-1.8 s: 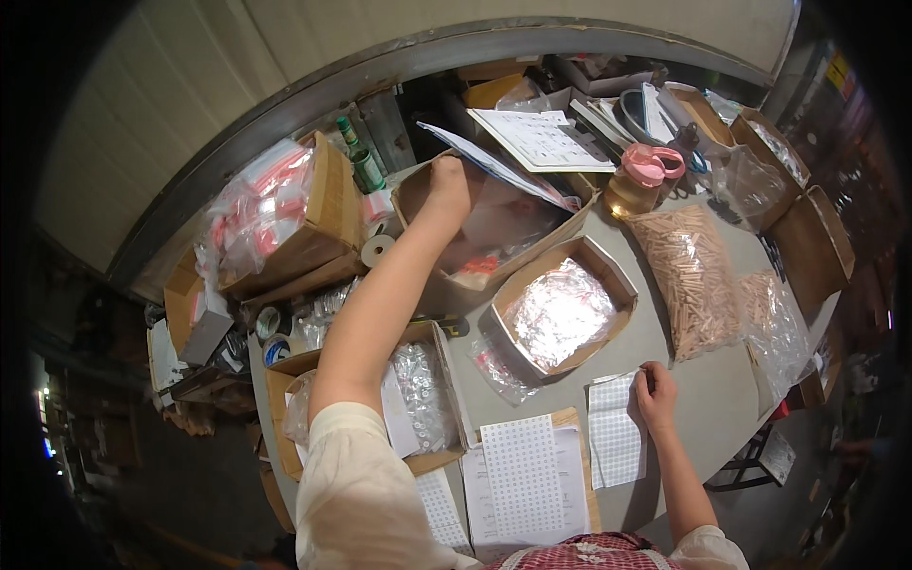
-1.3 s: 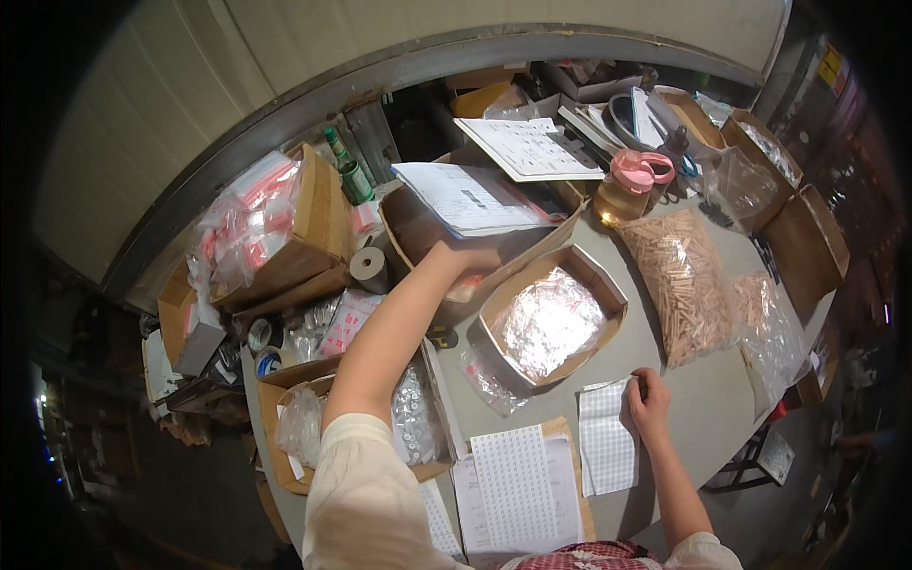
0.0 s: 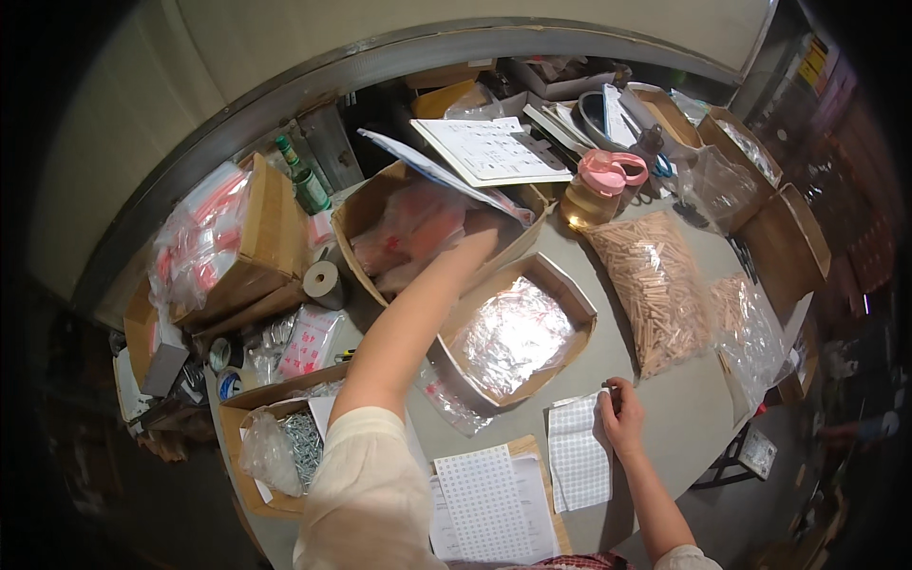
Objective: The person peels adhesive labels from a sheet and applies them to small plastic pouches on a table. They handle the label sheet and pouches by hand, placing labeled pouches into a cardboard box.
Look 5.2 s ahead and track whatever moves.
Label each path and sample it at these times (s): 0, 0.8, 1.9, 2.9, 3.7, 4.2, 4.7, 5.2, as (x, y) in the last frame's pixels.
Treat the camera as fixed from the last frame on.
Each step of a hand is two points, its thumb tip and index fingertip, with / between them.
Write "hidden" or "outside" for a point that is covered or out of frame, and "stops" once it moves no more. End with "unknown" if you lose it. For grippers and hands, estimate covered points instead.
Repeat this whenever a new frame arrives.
stack of papers with a phone: (445, 174) (412, 229) stops
bundle of small zip pouches: hidden (426, 280) hidden (583, 485) (619, 459) (655, 446) (654, 467) (661, 482)
clear outer wrapper bag: hidden (426, 280) hidden (583, 485) (619, 459) (655, 446) (645, 470) (665, 480)
left hand: (515, 215)/(502, 206) (412, 237)/(427, 238) (378, 243)/(367, 235) (555, 448)/(543, 429) (590, 496)/(582, 479) (636, 466)/(635, 451) (640, 478)/(634, 464) (659, 476)/(649, 476)
right hand: (604, 395)/(610, 384) (600, 390)/(604, 382) (585, 389)/(586, 383) (602, 463)/(575, 448) (634, 441)/(626, 430) (679, 427)/(671, 411) (662, 454)/(654, 445) (679, 476)/(682, 472)

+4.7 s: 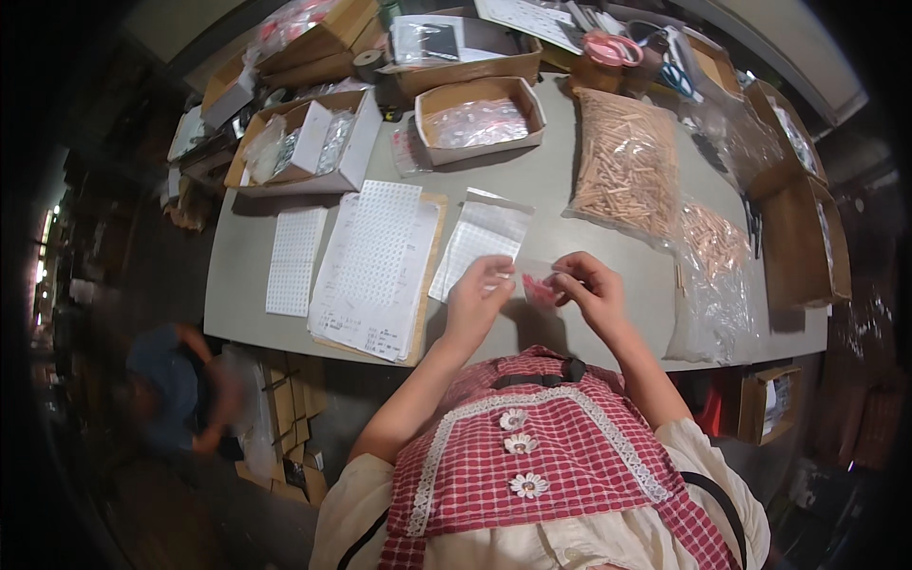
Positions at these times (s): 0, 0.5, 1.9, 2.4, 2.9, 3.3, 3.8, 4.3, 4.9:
bundle of small zip pouches: (540, 289) (540, 311) (561, 248) (556, 261) (567, 269) (554, 265) (538, 243) (559, 212) (533, 245)
clear outer wrapper bag: (530, 285) (547, 312) (544, 244) (537, 259) (547, 266) (541, 265) (504, 245) (390, 146) (398, 130)
left hand: (515, 278)/(520, 269) (538, 293)/(531, 294) (552, 281)/(545, 278) (534, 270)/(523, 260) (540, 269)/(531, 264) (530, 275)/(525, 273) (470, 247)/(469, 247) (370, 164)/(373, 165) (490, 224)/(482, 185)
right hand: (555, 280)/(553, 271) (563, 320)/(570, 322) (567, 260)/(561, 246) (562, 271)/(551, 261) (569, 282)/(549, 255) (573, 264)/(548, 243) (561, 243)/(539, 228) (578, 216)/(564, 212) (555, 235)/(526, 226)

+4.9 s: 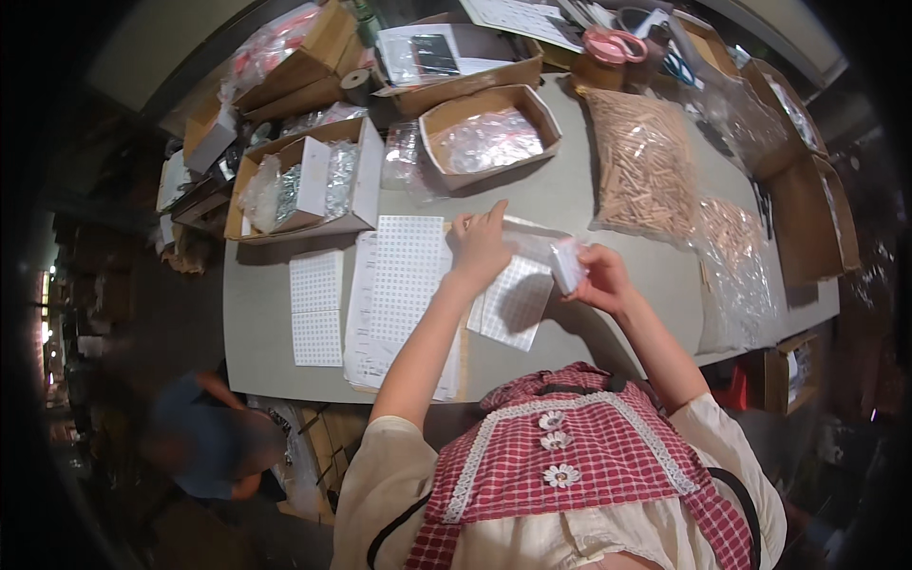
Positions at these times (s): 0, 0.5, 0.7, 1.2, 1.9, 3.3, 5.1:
bundle of small zip pouches: (566, 266) (533, 267) stops
label sheets in a plastic sleeve: (513, 288) (401, 327) (398, 358) (455, 347) (514, 343) (590, 397) (540, 370)
small clear zip pouch: hidden hidden hidden (560, 262) (596, 278) (620, 295) hidden
left hand: (515, 246)/(502, 206) (336, 320)/(337, 309) (333, 358)/(333, 342) (382, 334)/(378, 320) (434, 320)/(435, 312) (538, 377)/(543, 362) (517, 363)/(514, 354)
right hand: (587, 255)/(556, 247) (552, 258)/(544, 236) (558, 257)/(543, 244) (573, 265)/(582, 262) (601, 262)/(599, 260) (612, 366)/(611, 354) (618, 281)/(609, 275)

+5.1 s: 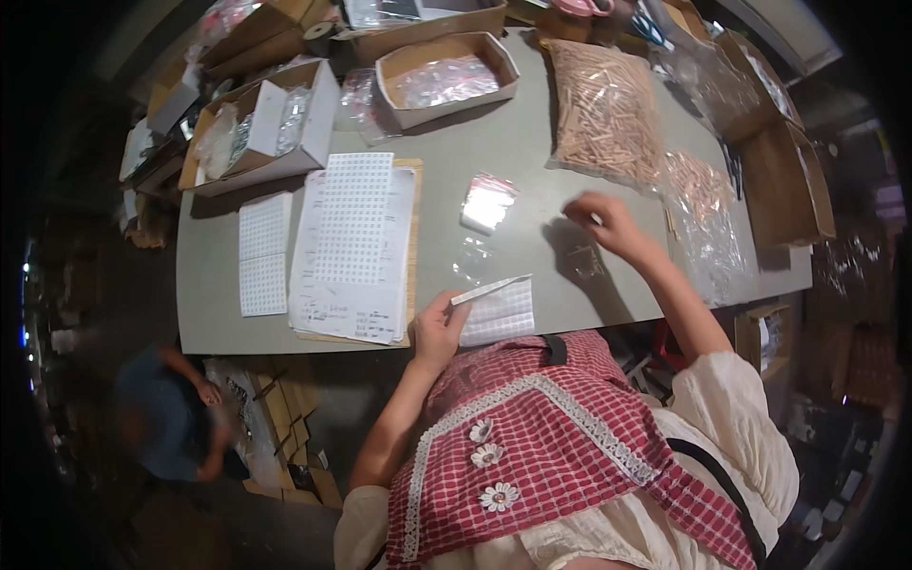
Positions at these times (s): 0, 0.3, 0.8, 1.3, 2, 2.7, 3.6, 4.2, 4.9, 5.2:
label sheets in a plastic sleeve: (494, 309) (503, 310) (535, 313) (606, 340) (571, 237) (307, 249) stops
white printed label sheet: (353, 218) (353, 218) (353, 218) (353, 218) (353, 218) (360, 232) (391, 247) (459, 295) (537, 227) (505, 249)
small clear zip pouch: hidden (578, 258) (546, 223) stops
left hand: (470, 305)/(468, 297) (466, 303)/(466, 296) (467, 301)/(470, 283) (500, 313)/(503, 261) (427, 274)/(399, 247) (404, 283)/(392, 276) (380, 301)/(355, 268) (449, 297)/(453, 285) (467, 288)/(466, 262) (417, 228)/(465, 233)
right hand: (578, 220)/(568, 213) (594, 273)/(586, 254) (548, 308)/(527, 271) (566, 304)/(545, 287) (564, 217)/(551, 205) (407, 236)/(407, 211) (454, 258)/(439, 235) (472, 301)/(457, 246) (543, 199)/(525, 201) (505, 242)/(497, 199)

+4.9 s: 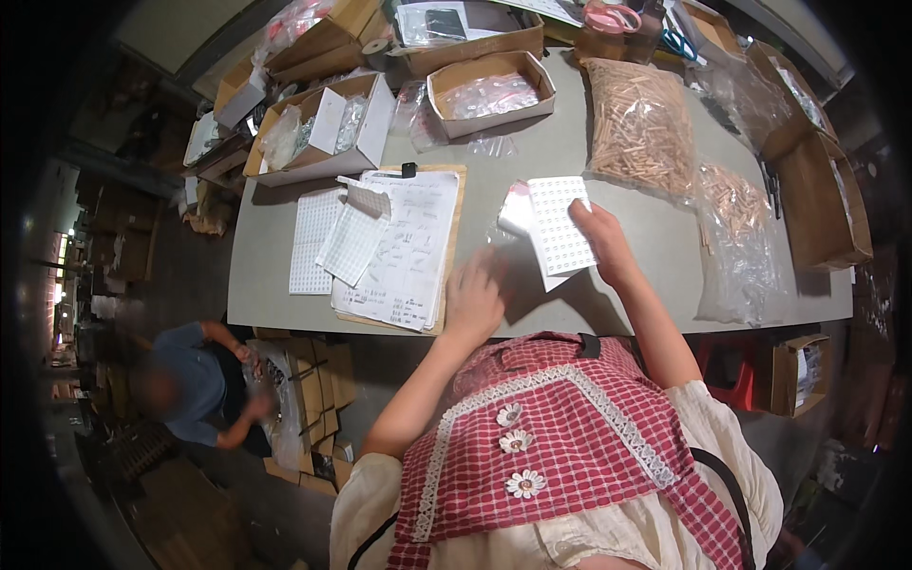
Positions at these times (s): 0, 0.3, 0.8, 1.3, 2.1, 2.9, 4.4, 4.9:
white printed label sheet: (561, 228) (528, 244) (518, 242) (528, 277) (521, 286) (505, 285) stops
small clear zip pouch: (572, 229) (572, 229) (572, 229) (572, 229) (572, 229) (573, 234) (576, 236) (506, 96)
left hand: (501, 290)/(501, 264) (453, 225)/(500, 236) (492, 246)/(504, 238) (509, 255)/(510, 248) (510, 275)/(509, 269) (487, 273)/(484, 265) (487, 275)/(488, 272) (479, 275)/(474, 271)
right hand: (572, 205)/(557, 208) (532, 242)/(529, 204) (529, 248)/(531, 216) (541, 270)/(542, 256) (543, 278)/(535, 262) (581, 234)/(583, 241) (583, 241)/(587, 227) (509, 84)/(514, 68)

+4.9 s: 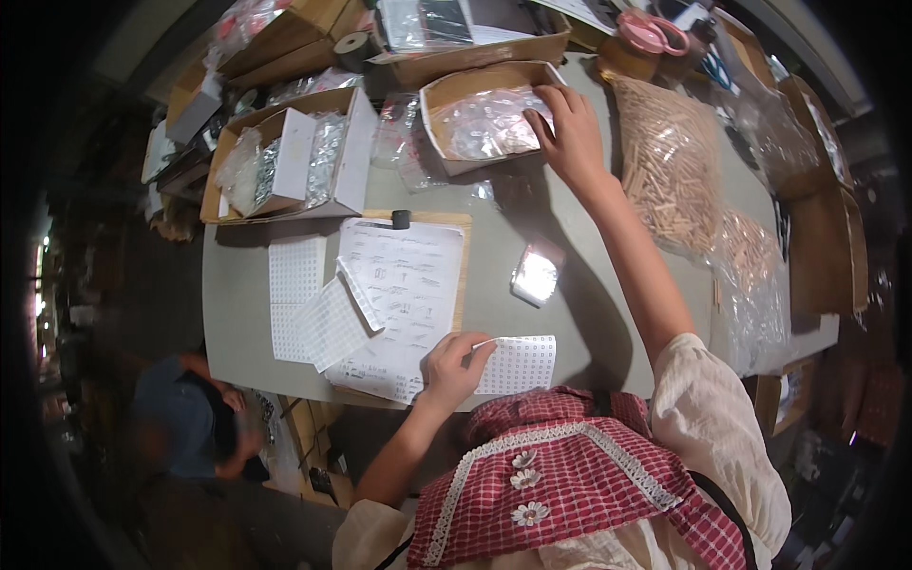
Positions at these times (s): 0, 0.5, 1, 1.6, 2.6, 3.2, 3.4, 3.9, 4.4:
white printed label sheet: (514, 365) (489, 307) (487, 289) (488, 290) (481, 288) stops
small clear zip pouch: (506, 188) (535, 198) (544, 199) (544, 199) (522, 192) (518, 180) (518, 180) (518, 180) hidden
small clear zip pouch: (477, 191) (477, 191) (477, 191) (477, 191) (477, 191) (477, 191) (477, 191) (477, 193) (505, 193)
left hand: (487, 344)/(482, 339) (448, 293)/(444, 285) (471, 276)/(471, 265) (477, 282)/(473, 272) (464, 266)/(463, 261) (466, 275)/(464, 265) (465, 275)/(463, 265) (461, 263)/(455, 258) (462, 264)/(457, 258)
right hand: (530, 112)/(538, 91) (572, 218)/(562, 206) (515, 277)/(519, 263) (515, 276)/(514, 264) (541, 197)/(544, 188) (525, 260)/(505, 243) (516, 258)/(511, 244) (476, 195)/(480, 193) (521, 197)/(532, 194)

